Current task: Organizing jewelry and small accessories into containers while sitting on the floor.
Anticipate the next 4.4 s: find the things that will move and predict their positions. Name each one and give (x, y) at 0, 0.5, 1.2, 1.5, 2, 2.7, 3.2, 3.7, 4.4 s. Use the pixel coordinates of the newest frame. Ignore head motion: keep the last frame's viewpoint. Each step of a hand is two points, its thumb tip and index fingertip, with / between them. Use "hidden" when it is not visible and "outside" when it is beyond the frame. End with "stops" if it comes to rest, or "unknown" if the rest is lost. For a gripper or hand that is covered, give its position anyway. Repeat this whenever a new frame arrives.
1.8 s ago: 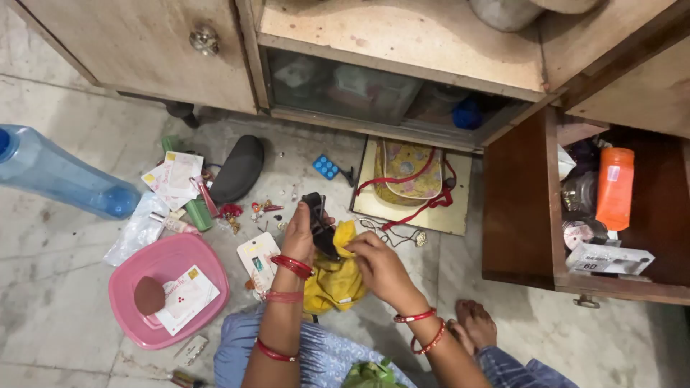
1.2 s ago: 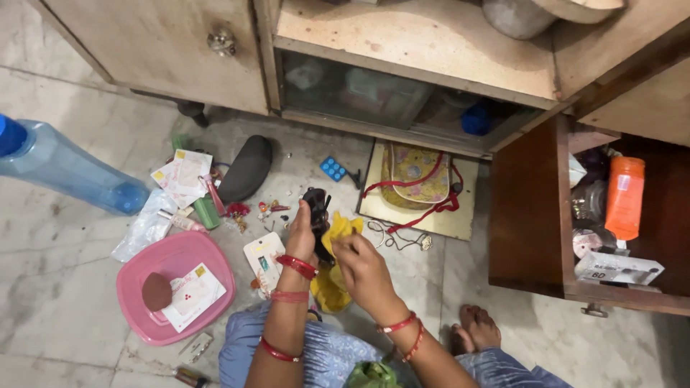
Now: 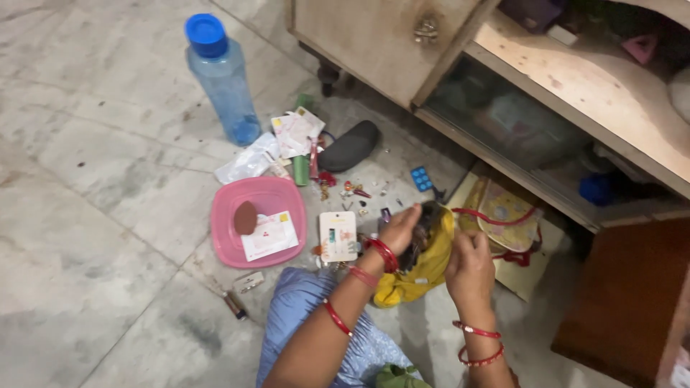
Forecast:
black sunglasses: (420, 232) (413, 224) (416, 212) (399, 206) (426, 225) (628, 151) (634, 60) (623, 40) (611, 65)
yellow cloth: (422, 269) (430, 276) (449, 270) (443, 267) (465, 267) stops
left hand: (420, 208)/(427, 210) (405, 198)/(425, 209) (402, 197)/(428, 203) (382, 192)/(401, 187) (422, 223)/(417, 197) (392, 197)/(406, 200) (394, 198)/(406, 200) (395, 197)/(406, 199) (364, 188)/(373, 187)
right hand: (454, 246)/(449, 229) (420, 266)/(419, 250) (419, 259)/(422, 238) (421, 279)/(425, 266) (425, 260)/(441, 238) (637, 208)/(644, 193) (644, 82)/(650, 84) (623, 53)/(639, 57) (437, 222)/(453, 205)

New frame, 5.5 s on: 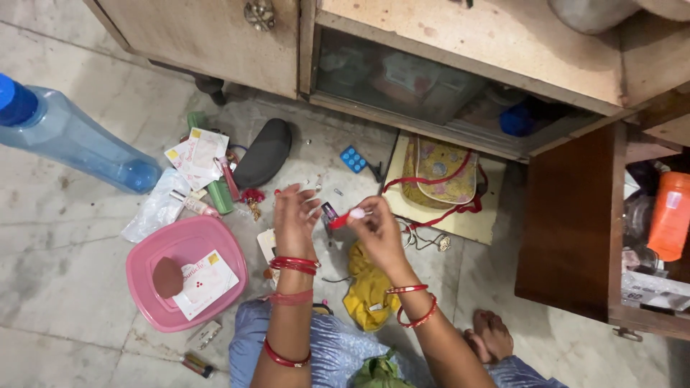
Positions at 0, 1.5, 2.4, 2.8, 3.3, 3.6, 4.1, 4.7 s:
yellow cloth: (371, 291) (349, 234) (346, 233) (350, 234) (354, 229) (350, 298) (351, 288) (351, 288)
red and white lip balm tube: (346, 218) (337, 202) (330, 202) (331, 210) (331, 203) (278, 197) (168, 240) (38, 292)
brown makeup sponge: (168, 277) (168, 277) (168, 277) (168, 277) (168, 277) (168, 277) (217, 263) (275, 246)
left hand: (281, 195)/(291, 189) (323, 194)/(335, 189) (318, 197)/(333, 192) (314, 200)/(336, 197) (323, 198)/(342, 202) (266, 195)/(291, 192) (135, 248)/(162, 218) (15, 294)/(49, 285)
right hand: (350, 221)/(360, 209) (339, 240)/(345, 221) (339, 236)/(344, 216) (342, 224)/(345, 211) (342, 219)/(349, 211) (314, 268)/(312, 235) (158, 328)/(116, 277) (254, 250)/(266, 240)

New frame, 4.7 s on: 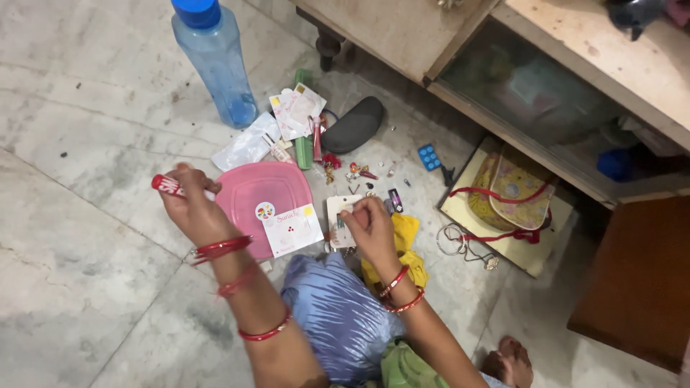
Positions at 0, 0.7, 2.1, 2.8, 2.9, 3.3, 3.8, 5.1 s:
red and white lip balm tube: (172, 186) (258, 228) (404, 243) (430, 224) (430, 218) (425, 224) stops
pink plastic container: (264, 213) (310, 208) (442, 261) (452, 270) (443, 269) (447, 274) (435, 288) (433, 290)
pink lid with round sticker: (264, 210) (310, 203) (445, 256) (454, 265) (445, 263) (451, 270) (438, 289) (436, 289)
brown makeup sponge: (361, 218) hidden hidden hidden hidden hidden (512, 359) (512, 359)
white bindi card with red dots: (292, 230) (348, 216) outside outside stops
left hand: (167, 180)/(188, 183) (294, 224)/(258, 207) (426, 252)/(403, 243) (450, 239)/(430, 218) (445, 238)/(427, 218) (444, 249)/(428, 224) (443, 232)/(422, 232) (444, 232)/(437, 235)
right hand: (341, 215)/(354, 210) (366, 228)/(370, 226) outside (634, 358)/(645, 346) (529, 313)/(535, 309) (490, 297)/(489, 292) (461, 262)/(475, 248) (472, 277)/(487, 259)

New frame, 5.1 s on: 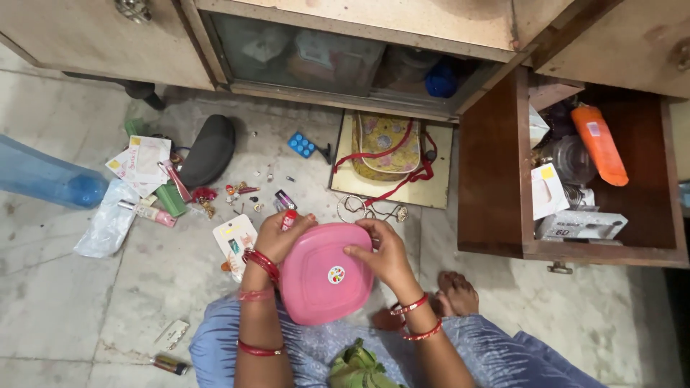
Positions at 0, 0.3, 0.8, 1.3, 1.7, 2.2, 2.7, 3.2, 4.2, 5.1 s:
red and white lip balm tube: (289, 220) (294, 221) (300, 219) (294, 217) (288, 213) (308, 223) (316, 225) (309, 222) hidden hidden
pink plastic container: (326, 276) (327, 278) (325, 277) (328, 270) (311, 265) (321, 282) (323, 288) (319, 271) (337, 270) (336, 274)
pink lid with round sticker: (329, 274) (332, 278) (331, 277) (333, 268) (331, 263) (327, 283) (330, 289) (337, 297) (410, 266) (343, 269)
left hand: (310, 218)/(310, 222) (314, 217)/(312, 228) (320, 221)/(315, 229) (310, 217)/(314, 220) (307, 211)/(309, 214) (324, 223)/(319, 232) (328, 229)/(329, 232) (325, 226)/(315, 225) (316, 231)/(306, 221) (329, 243)/(321, 227)
right hand: (345, 250)/(356, 225) (348, 254)/(362, 232) (323, 258)/(340, 227) (361, 238)/(365, 230) (357, 259)/(343, 257) (322, 254)/(332, 226) (323, 258)/(335, 232) (339, 273)/(352, 249) (434, 230)/(420, 228) (377, 251)/(379, 245)

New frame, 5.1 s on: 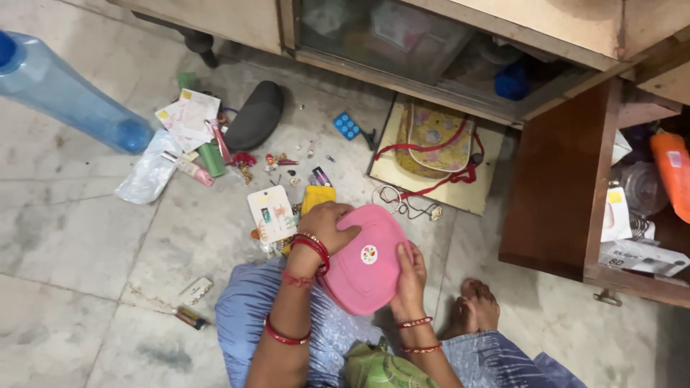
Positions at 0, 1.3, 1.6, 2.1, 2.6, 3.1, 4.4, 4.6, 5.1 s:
pink plastic container: (359, 262) (106, 286) (115, 279) stops
pink lid with round sticker: (364, 258) (104, 281) (110, 278) stops
small silver earring: hidden (289, 105) (289, 105) (289, 105) hidden hidden (222, 164) (224, 164) (228, 166)
left hand: (359, 230)/(352, 212) (94, 296)/(77, 299) (117, 203)/(56, 236) (220, 120)/(175, 119) (215, 128)/(188, 123) (204, 131)/(186, 128) (180, 155)/(198, 156) (183, 156)/(201, 155) (188, 154)/(205, 156)
right hand: (402, 246)/(404, 240) (322, 274)/(332, 245) (324, 270)/(332, 240) (317, 267)/(329, 235) (297, 120)/(284, 102) (290, 145)/(286, 140) (291, 206)/(295, 204) (301, 164)/(299, 162) (305, 153)/(310, 149)

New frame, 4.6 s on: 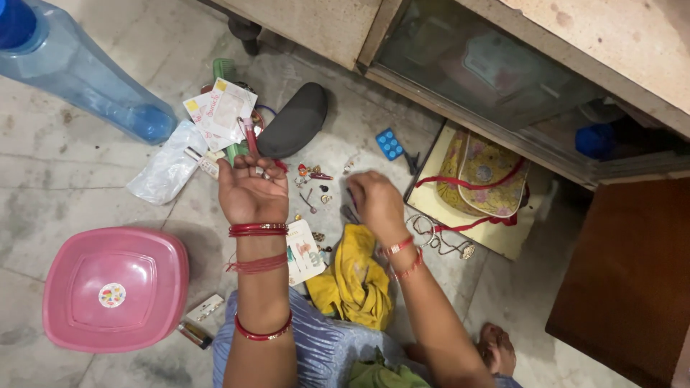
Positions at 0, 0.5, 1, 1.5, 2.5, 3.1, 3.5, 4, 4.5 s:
small silver earring: (349, 165) (352, 168) (252, 178) (249, 176) (253, 181) (238, 181) stops
left hand: (218, 160)/(240, 163) (226, 160)/(245, 165) (230, 162)/(246, 166) (225, 164)/(243, 169) (228, 167)/(245, 169) (215, 173)/(231, 176) stops
right hand: (350, 188)/(348, 184) (355, 174)/(361, 170) (318, 182)/(318, 176) (310, 181)/(312, 177) (317, 156)/(309, 148) (314, 177)/(314, 172) (323, 178)/(314, 173) (325, 183)/(316, 181) (310, 203)/(311, 195)

